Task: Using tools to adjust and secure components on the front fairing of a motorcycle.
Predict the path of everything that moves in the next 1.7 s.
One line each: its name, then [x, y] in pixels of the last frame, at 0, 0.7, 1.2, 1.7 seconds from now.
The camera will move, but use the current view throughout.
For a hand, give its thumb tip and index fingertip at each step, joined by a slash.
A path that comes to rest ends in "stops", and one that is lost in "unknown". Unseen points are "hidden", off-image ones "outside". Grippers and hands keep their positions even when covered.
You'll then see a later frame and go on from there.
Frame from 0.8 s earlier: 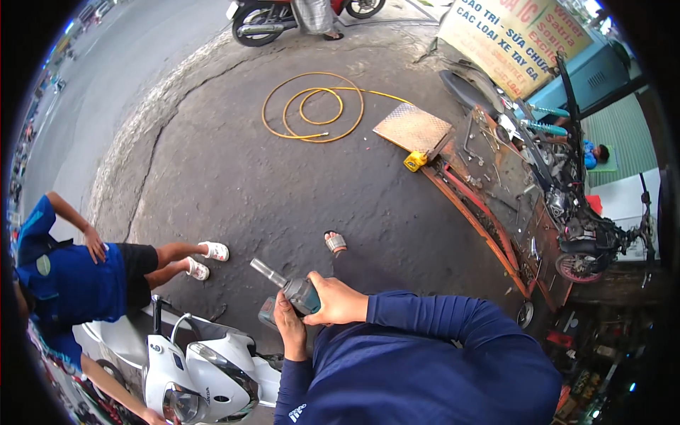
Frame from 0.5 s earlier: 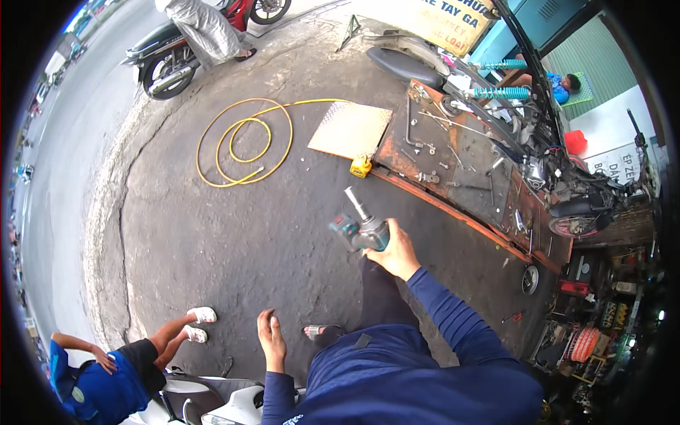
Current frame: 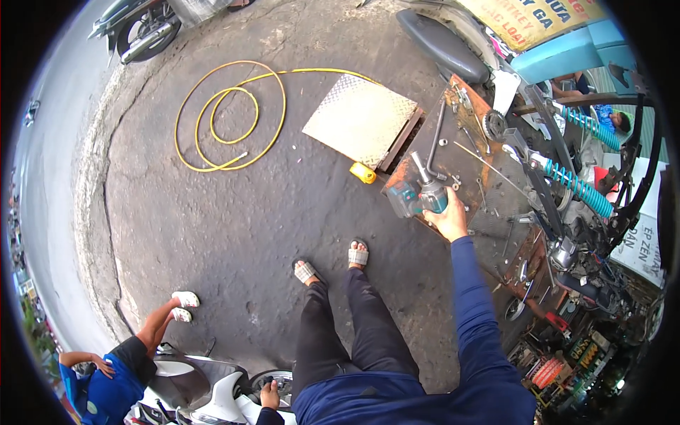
teal cordless impact wrench: [421, 195] [452, 202] [468, 210] hidden
left hand: [273, 380]/[274, 386] [267, 348]/[268, 353] [267, 265]/[269, 269] [234, 174]/[238, 180]
right hand: [426, 211]/[444, 188] [459, 211]/[473, 201] [484, 212]/[501, 206] [286, 162]/[289, 162]

